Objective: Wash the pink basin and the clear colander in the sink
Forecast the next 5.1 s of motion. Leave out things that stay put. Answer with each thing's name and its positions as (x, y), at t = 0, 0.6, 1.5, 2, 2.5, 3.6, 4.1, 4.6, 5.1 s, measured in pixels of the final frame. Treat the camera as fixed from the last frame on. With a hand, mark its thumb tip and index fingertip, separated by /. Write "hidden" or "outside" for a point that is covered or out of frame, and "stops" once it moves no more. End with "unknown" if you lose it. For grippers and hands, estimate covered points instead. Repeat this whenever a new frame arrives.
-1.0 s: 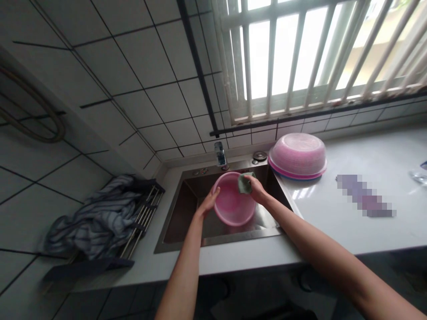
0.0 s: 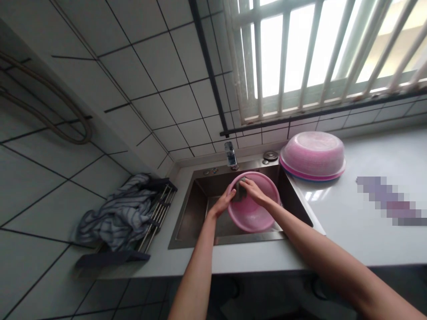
pink plastic basin: (254, 203) (258, 197) (256, 198) (256, 197) stops
green scouring cloth: (240, 191) (242, 194) (239, 200) (240, 193) (241, 191) (244, 190) (246, 186) stops
right hand: (240, 183)/(238, 185) (239, 185)/(239, 189) (234, 194)/(234, 196) (237, 186)/(237, 189) (241, 182)/(239, 182) (243, 182)/(243, 184) (246, 177)/(246, 180) unknown

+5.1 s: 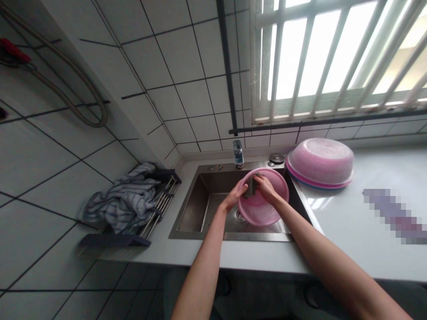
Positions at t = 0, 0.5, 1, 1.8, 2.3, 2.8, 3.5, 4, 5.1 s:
green scouring cloth: (251, 187) (251, 187) (253, 183) (256, 180) (244, 197) (244, 198) (245, 194) (245, 196) (249, 188)
right hand: (253, 177)/(252, 179) (252, 177)/(252, 181) (254, 175)/(254, 179) (262, 171)/(260, 175) (240, 190)/(240, 193) (242, 190)/(244, 192) (245, 185)/(244, 188) (243, 186)/(241, 188) (250, 178)/(249, 183)

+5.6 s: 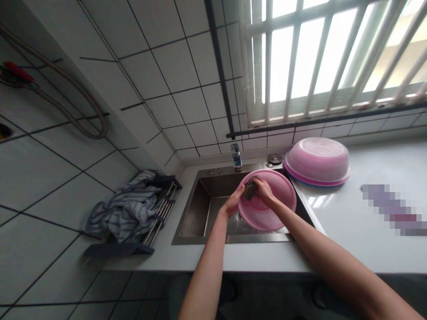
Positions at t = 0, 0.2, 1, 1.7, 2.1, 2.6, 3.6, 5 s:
pink plastic basin: (267, 200) (267, 200) (265, 201) (267, 198) (261, 193) (266, 199) stops
green scouring cloth: (250, 190) (249, 192) (247, 197) (253, 186) (248, 202) (249, 196) (251, 187) (248, 193)

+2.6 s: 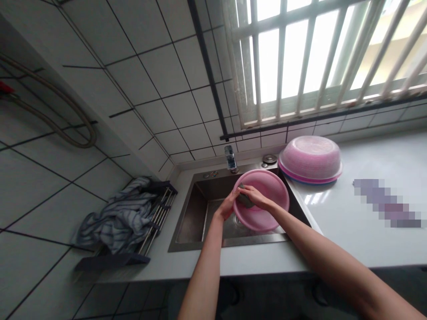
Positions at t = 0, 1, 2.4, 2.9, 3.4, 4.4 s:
green scouring cloth: (245, 198) (247, 189) (245, 195) (249, 187) (243, 201) hidden
right hand: (240, 189)/(239, 191) (243, 187)/(243, 189) (241, 190)/(241, 193) (248, 180)/(247, 182) (239, 192)/(240, 193) unknown

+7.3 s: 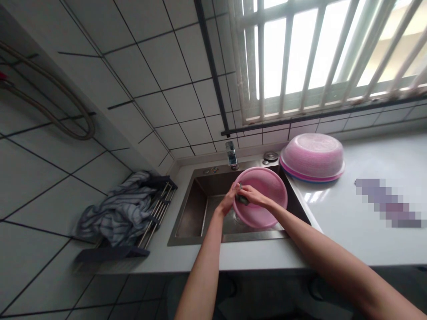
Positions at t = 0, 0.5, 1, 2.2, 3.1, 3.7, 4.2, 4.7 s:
green scouring cloth: (242, 198) (244, 191) (243, 191) (247, 202) (250, 191) (249, 184) (249, 185) (244, 196)
right hand: (238, 189)/(240, 192) (242, 183)/(242, 185) (241, 184)/(241, 187) (240, 193)/(240, 195) (248, 182)/(247, 184) (249, 176)/(248, 178) (248, 177)/(248, 180) (240, 186)/(238, 188)

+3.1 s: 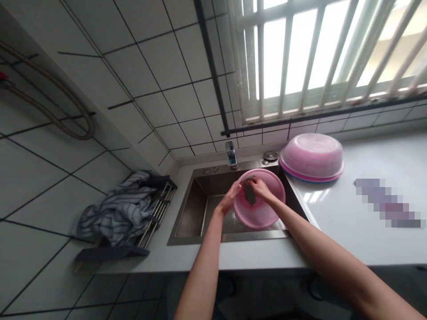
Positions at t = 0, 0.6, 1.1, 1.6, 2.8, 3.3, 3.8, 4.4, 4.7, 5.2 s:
pink plastic basin: (260, 199) (260, 197) (264, 196) (260, 200) (260, 198) (260, 198) (260, 198) (259, 197) (259, 197) (254, 187)
green scouring cloth: (250, 191) (249, 185) (249, 185) (243, 196) (248, 186) (247, 186) (245, 189) (249, 185) (241, 193) (244, 197)
left hand: (241, 186)/(245, 180) (239, 185)/(243, 180) (244, 189)/(245, 186) (238, 184)/(244, 181) (237, 182)/(246, 181) (237, 182)/(244, 181) (237, 182)/(244, 180) (238, 183)/(244, 181) (236, 182)/(243, 180) (240, 185)/(236, 176)
right hand: (248, 182)/(246, 184) (249, 176)/(248, 178) (248, 177)/(248, 180) (240, 186)/(238, 188) (248, 177)/(247, 180) (248, 177)/(248, 180) (247, 180)/(246, 182) (249, 177)/(249, 180) (240, 186)/(241, 188) (238, 189)/(238, 192)

